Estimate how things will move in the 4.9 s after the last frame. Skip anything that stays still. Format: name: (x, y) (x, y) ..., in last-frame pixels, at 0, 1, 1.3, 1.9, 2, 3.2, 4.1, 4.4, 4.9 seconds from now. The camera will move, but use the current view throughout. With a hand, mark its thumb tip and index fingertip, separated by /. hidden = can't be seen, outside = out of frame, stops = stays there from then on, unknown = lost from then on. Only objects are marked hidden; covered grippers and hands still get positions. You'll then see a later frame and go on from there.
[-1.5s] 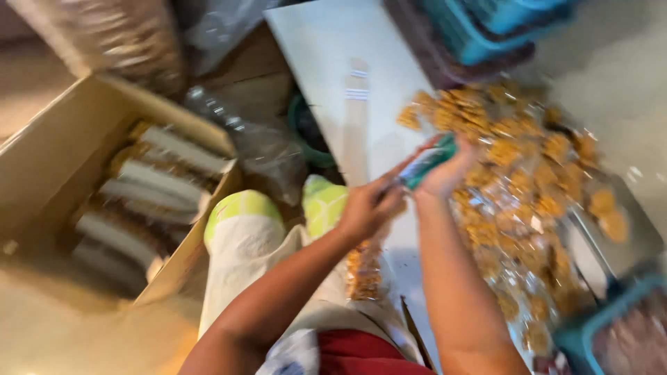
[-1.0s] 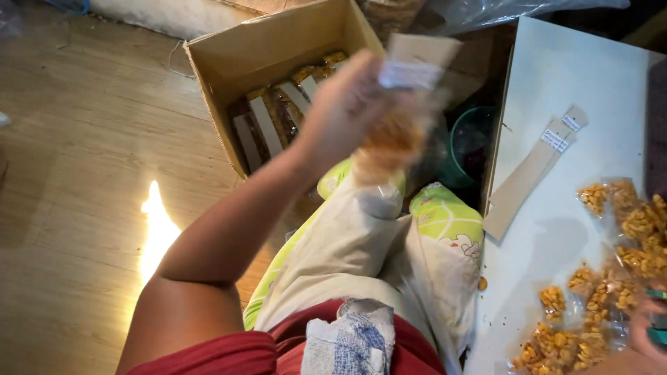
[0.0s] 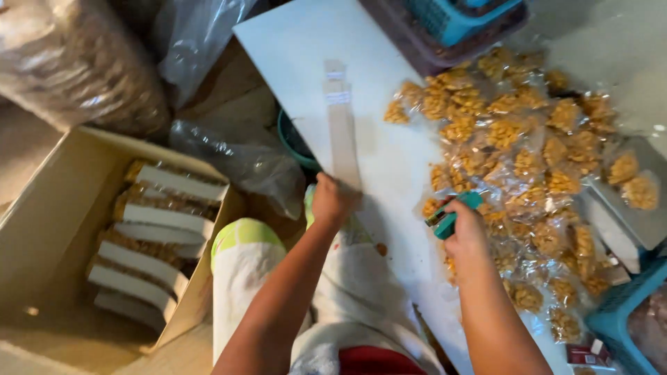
teal stapler: (454, 214) (428, 199) (429, 151) (404, 148) (407, 164) (393, 185) (460, 182) (409, 189) (426, 176)
labelled cardboard strip: (343, 141) (346, 137) (325, 153) (319, 109) (316, 107) (390, 118) (342, 150) (382, 130) (392, 116)
small clear snack packet: hidden (373, 135) (373, 135) (394, 151) (395, 169) hidden (351, 225) (365, 226) (379, 213)
small clear snack packet: hidden hidden hidden hidden hidden hidden (435, 189) (369, 217) (382, 209)
left hand: (360, 194)/(330, 183) (334, 185)/(325, 186) (321, 200)/(323, 189) (316, 202)/(316, 196) (318, 200)/(316, 196) (371, 209)/(372, 189) (352, 206)/(346, 190) (357, 197)/(369, 198) (370, 204)/(371, 184)
right hand: (443, 204)/(449, 195) (433, 204)/(418, 180) (416, 167)/(426, 151) (390, 163)/(396, 153) (390, 181)/(393, 168) (416, 141)/(404, 144) (446, 200)/(451, 193) (386, 205)/(392, 196) (421, 138)/(422, 151)

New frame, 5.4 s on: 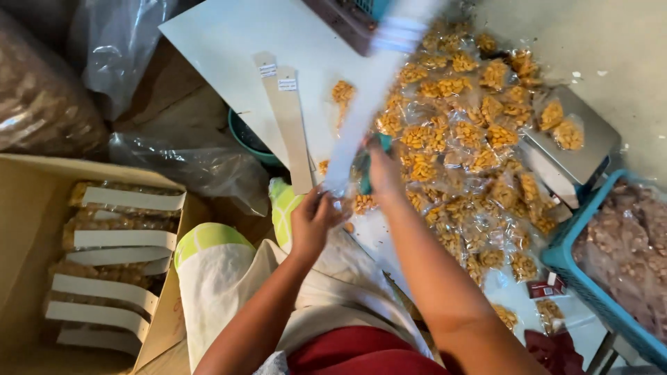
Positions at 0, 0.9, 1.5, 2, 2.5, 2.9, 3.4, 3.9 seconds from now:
teal stapler: (373, 161) (372, 170) (364, 159) (467, 130) (380, 175) (361, 168) (350, 163) (420, 116)
labelled cardboard strip: (370, 94) (333, 107) (384, 92) (312, 162) (313, 146) (318, 117) (369, 124) (301, 165)
small clear snack packet: hidden (340, 207) (335, 224) (331, 237) hidden hidden hidden hidden
small clear snack packet: hidden hidden hidden hidden (344, 212) (332, 209) (327, 219) (323, 228)
left hand: (330, 196)/(327, 183) (321, 188)/(331, 187) (334, 189)/(336, 164) (321, 208)/(317, 206) (320, 191)/(316, 185) (320, 187)/(325, 184) (331, 193)/(328, 168) (308, 207)/(309, 203)
right hand: (375, 132)/(372, 144) (347, 183)/(352, 176) (389, 114)/(369, 130) (436, 134)/(462, 133) (363, 191)/(364, 181) (336, 185)/(346, 177) (380, 125)/(358, 144) (406, 130)/(415, 126)

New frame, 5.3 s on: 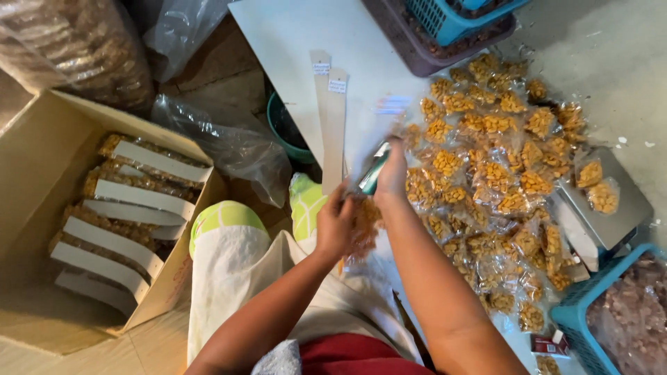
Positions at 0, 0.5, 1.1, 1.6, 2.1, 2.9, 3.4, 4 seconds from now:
teal stapler: (374, 170) (416, 135) (385, 180) (372, 174) (387, 208) (390, 177) (374, 166) (414, 128)
labelled cardboard strip: (373, 167) (335, 182) (354, 164) (367, 176) (333, 193) (353, 186) (362, 179) (339, 194)
small clear snack packet: hidden (346, 273) (343, 269) (344, 275) (345, 280) (344, 276) (342, 274) (346, 289)
small clear snack packet: (366, 214) (344, 221) hidden hidden hidden hidden hidden hidden
small clear snack packet: hidden (392, 140) (354, 210) (348, 213) (342, 216) hidden hidden hidden
small clear snack packet: hidden hidden hidden hidden (381, 211) (352, 209) (348, 211) (344, 214)
left hand: (355, 203)/(351, 184) (334, 196)/(334, 197) (340, 193)/(345, 185) (353, 202)/(354, 175) (328, 200)/(329, 198) (342, 189)/(346, 180) (352, 195)/(351, 170) (342, 188)/(335, 187)
right hand: (391, 135)/(385, 141) (400, 146)/(402, 142) (361, 188)/(370, 186) (398, 138)/(377, 154) (384, 218)/(382, 203) (370, 176)/(374, 177) (400, 130)/(381, 139) (401, 140)/(406, 144)

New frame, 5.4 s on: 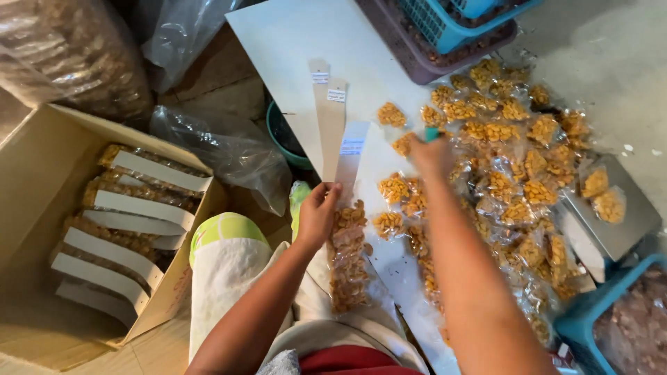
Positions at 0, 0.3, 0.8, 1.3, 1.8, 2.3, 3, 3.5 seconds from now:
teal stapler: (431, 134) (437, 148) (389, 172) (392, 160) (386, 162) (449, 178) (394, 153) (389, 153)
labelled cardboard strip: (347, 208) (344, 206) (357, 208) (354, 209) (364, 209) (346, 215) (352, 212) (354, 223)
small clear snack packet: (406, 144) (414, 153) (359, 204) (360, 203) (355, 203) (350, 204) hidden hidden
small clear snack packet: hidden hidden hidden hidden hidden (434, 170) (356, 185) hidden
left hand: (339, 187)/(341, 189) (337, 179)/(336, 178) (347, 179)/(356, 181) (349, 187)/(350, 173) (361, 198)/(364, 165) (344, 178)/(342, 175) (352, 169)/(354, 164) (365, 188)/(365, 163)
right hand: (403, 145)/(419, 144) (426, 159)/(433, 154) (360, 183)/(371, 169) (368, 170)/(377, 158) (419, 122)/(393, 143) (437, 182)/(449, 177) (374, 157)/(377, 154) (427, 118)/(399, 131)

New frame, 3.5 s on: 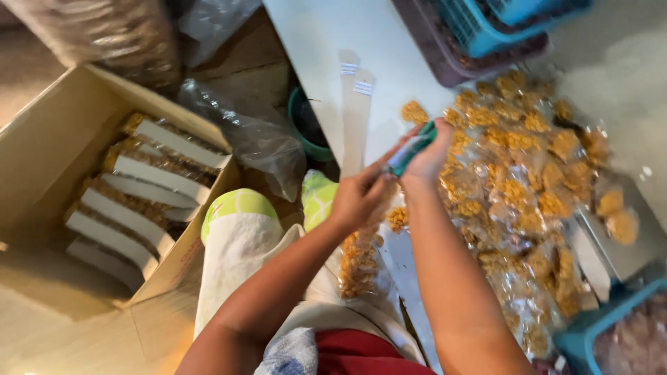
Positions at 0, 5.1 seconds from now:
teal stapler: (413, 149) (498, 235)
labelled cardboard strip: (370, 214) (139, 185)
right hand: (457, 118)/(427, 128) (503, 227)/(507, 218)

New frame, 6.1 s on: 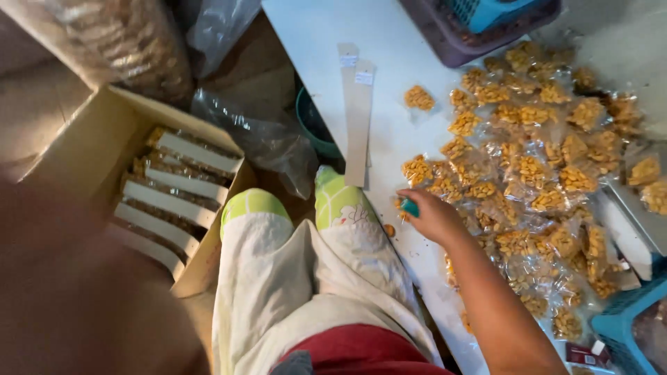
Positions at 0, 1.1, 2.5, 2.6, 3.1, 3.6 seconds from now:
teal stapler: (410, 206) (417, 199) (428, 162) (458, 156) (439, 198) (449, 172)
labelled cardboard strip: (360, 125) (407, 96) (439, 112) (408, 91) (378, 104) (443, 89)
small clear snack packet: (402, 207) (376, 226) (389, 201) (384, 211) (366, 201) (401, 205)
small clear snack packet: hidden hidden hidden (438, 184) (411, 214) (406, 199)
left hand: outside (377, 183)/(375, 182) (390, 189)/(386, 179) (380, 188)/(376, 182) (375, 185)/(370, 178) (402, 179)/(405, 171)
right hand: (411, 217)/(401, 195) (401, 212)/(406, 201) (415, 148)/(417, 150) (446, 167)/(461, 155) (426, 214)/(426, 201) (415, 179)/(429, 175)

